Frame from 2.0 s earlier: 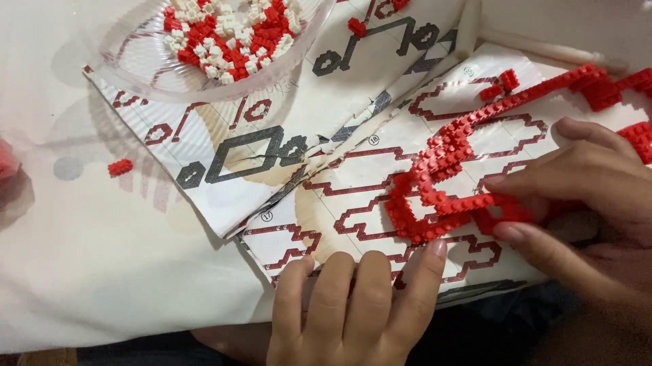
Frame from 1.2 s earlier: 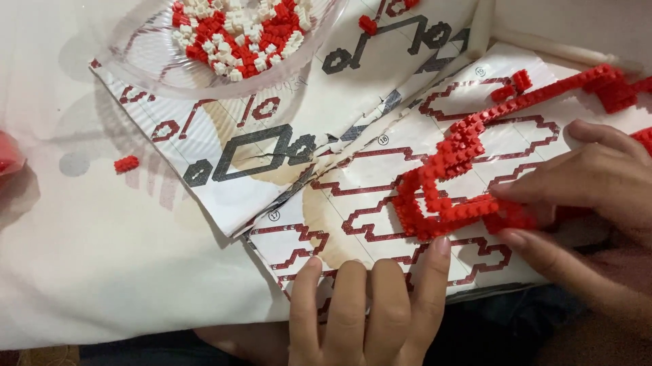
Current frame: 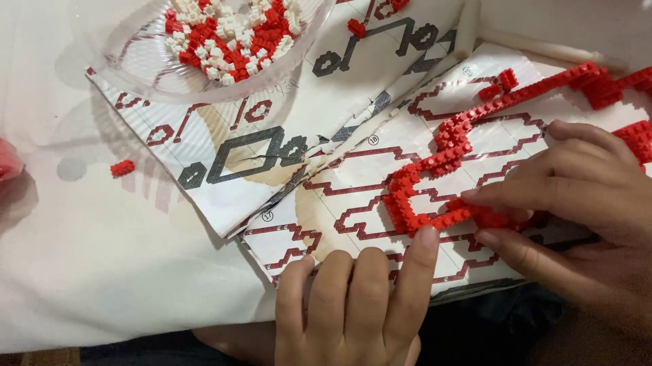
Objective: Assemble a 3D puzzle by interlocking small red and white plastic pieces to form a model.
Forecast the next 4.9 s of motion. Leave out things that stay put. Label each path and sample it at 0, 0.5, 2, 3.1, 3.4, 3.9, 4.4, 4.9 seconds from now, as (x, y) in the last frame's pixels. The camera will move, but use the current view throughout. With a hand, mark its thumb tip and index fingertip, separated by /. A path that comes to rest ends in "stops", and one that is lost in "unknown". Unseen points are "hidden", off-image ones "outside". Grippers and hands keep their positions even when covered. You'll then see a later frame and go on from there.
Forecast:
red brick loop-shaped assembly: (522, 144) (528, 144) (542, 144) (554, 146) (555, 147) (562, 144) (558, 140) (563, 145)
left hand: (413, 272)/(424, 232) (401, 277)/(423, 226) (418, 285)/(440, 222) (450, 308)/(468, 214) (439, 310)/(470, 214) (466, 316)/(503, 214) (459, 310)/(498, 215) (451, 320)/(470, 210)
right hand: (479, 234)/(468, 191) (486, 230)/(469, 188) (489, 229)/(472, 202) (546, 220)/(532, 201) (539, 226)/(528, 213) (553, 223)/(530, 209) (529, 226)/(525, 245) (530, 243)/(497, 235)

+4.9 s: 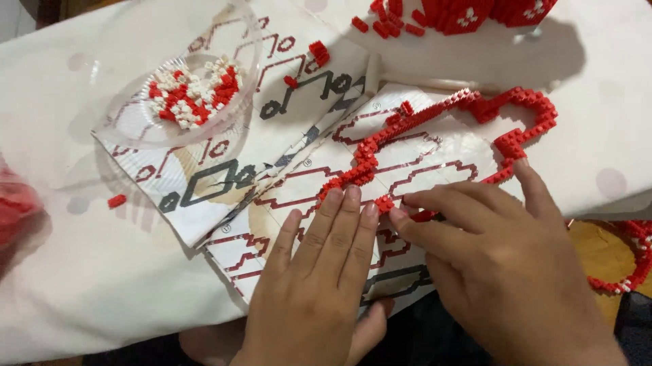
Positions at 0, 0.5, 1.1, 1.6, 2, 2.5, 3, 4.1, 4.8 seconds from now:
red brick loop-shaped assembly: (438, 156) (438, 155) (415, 151) (414, 145) (418, 147) (412, 148) (371, 180) (335, 178) (336, 187)
left hand: (383, 306)/(374, 211) (371, 292)/(349, 204) (333, 265)/(329, 204) (342, 222)/(346, 205) (338, 231)/(345, 205) (333, 239)/(338, 208) (328, 234)/(331, 214) (309, 237)/(318, 211) (307, 247)/(319, 222)
right hand: (428, 233)/(402, 229) (426, 226)/(397, 205) (385, 214)/(368, 202) (371, 219)/(348, 192) (365, 218)/(349, 200) (376, 206)/(361, 184) (379, 175)/(366, 140) (192, 81)/(206, 85) (186, 95)/(195, 99)

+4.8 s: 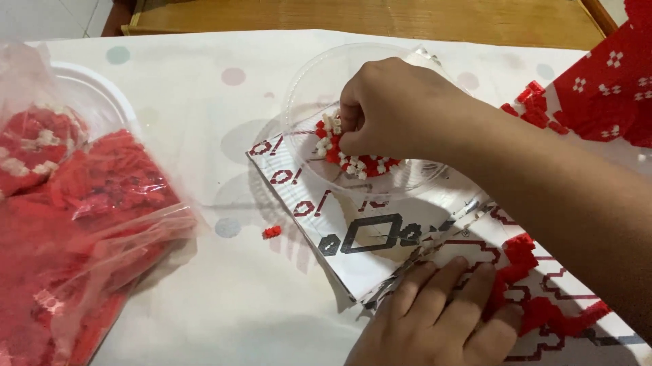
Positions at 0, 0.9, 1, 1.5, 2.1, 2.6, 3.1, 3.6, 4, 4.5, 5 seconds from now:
red brick loop-shaped assembly: (550, 280) (571, 271) (576, 268) (572, 267) (559, 267) (579, 251) stops
tiny red brick: hidden (400, 121) (415, 143) (479, 234) (481, 236) (506, 269) hidden hidden hidden hidden hidden
left hand: (509, 334)/(512, 306) (515, 318)/(512, 310) (514, 319)/(515, 306) (517, 312)/(510, 301) (510, 307)/(506, 305) (512, 310)/(498, 308) (510, 308)/(493, 310) (514, 308)/(496, 307) (495, 299)/(483, 287) (506, 303)/(518, 290) (508, 311)/(498, 311)
right hand: (354, 141)/(358, 145) (407, 121)/(429, 117) (429, 118)/(449, 116) (476, 247)/(481, 236) (491, 241)/(486, 235) (507, 272)/(507, 262) (509, 278)/(503, 266) (505, 275)/(505, 265) (506, 274)/(507, 264) (508, 265)/(515, 274) (519, 277)/(507, 267)

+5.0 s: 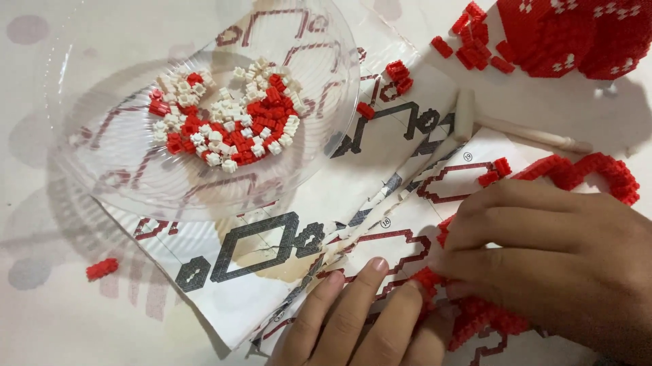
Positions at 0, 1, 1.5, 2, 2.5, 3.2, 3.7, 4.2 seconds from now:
red brick loop-shaped assembly: (520, 244) (524, 247) (525, 252) (523, 253) (523, 248) (523, 247) (525, 249) (549, 263)
left hand: (438, 329)/(428, 325) (446, 330)/(448, 302) (448, 334)/(448, 303) (452, 332)/(448, 304) (452, 331)/(449, 300) (454, 320)/(452, 296) (461, 326)/(454, 296) outside/(441, 332)
right hand: (450, 285)/(438, 269) (462, 275)/(463, 279) (459, 266)/(471, 279) (469, 259)/(473, 278) (477, 256)/(477, 277) (483, 252)/(486, 281) (470, 273)/(488, 293) (564, 317)/(566, 289)

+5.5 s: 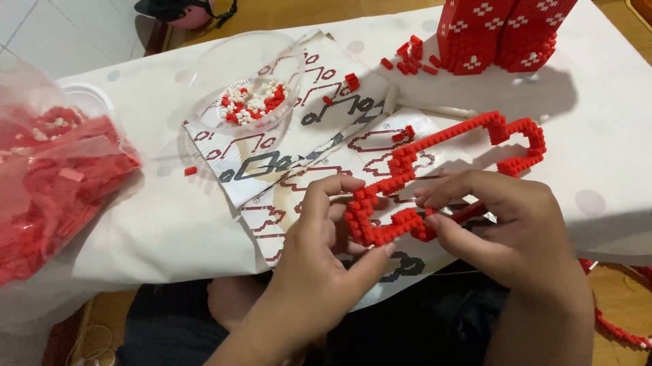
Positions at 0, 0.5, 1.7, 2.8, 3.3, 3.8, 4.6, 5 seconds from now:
red brick loop-shaped assembly: (443, 178) (445, 180) (435, 169) (391, 161) (282, 209) (297, 192) (289, 191) (164, 267)
left hand: (392, 244)/(363, 188) (366, 214)/(369, 187) (364, 300)/(362, 235) (316, 335)/(327, 220) (322, 334)/(355, 233) (337, 340)/(359, 262) (348, 341)/(364, 278) (318, 364)/(313, 330)
right hand: (429, 220)/(430, 209) (425, 221)/(427, 210) (387, 274)/(390, 268) (388, 360)/(371, 354) (351, 326)/(354, 312) (379, 326)/(386, 316) (388, 332)/(434, 323) (390, 353)/(412, 363)

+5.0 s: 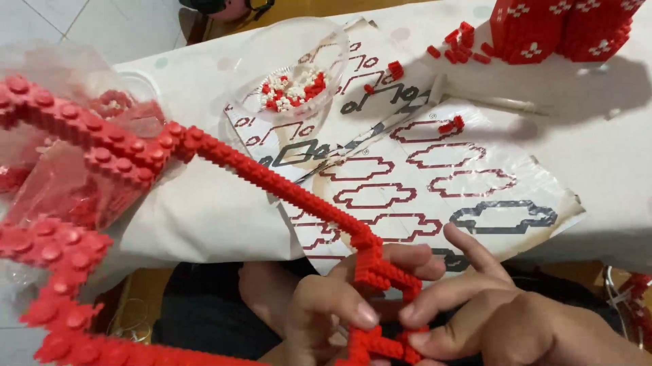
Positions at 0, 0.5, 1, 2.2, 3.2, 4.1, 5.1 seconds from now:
red brick loop-shaped assembly: (214, 244) (222, 248) (244, 242) (260, 227) (213, 292) (235, 298) (237, 296)
left hand: (374, 356)/(366, 321) outside/(371, 333) (398, 353)/(382, 324) (417, 347)/(417, 319) (376, 344)/(341, 341) (352, 341)/(371, 229) (352, 348)/(378, 235)
right hand: (436, 353)/outside (444, 341)/(454, 229) (429, 359)/(461, 234) (460, 332)/(447, 267) (398, 333)/(388, 314) (407, 340)/(390, 336) (411, 337)/(396, 332)

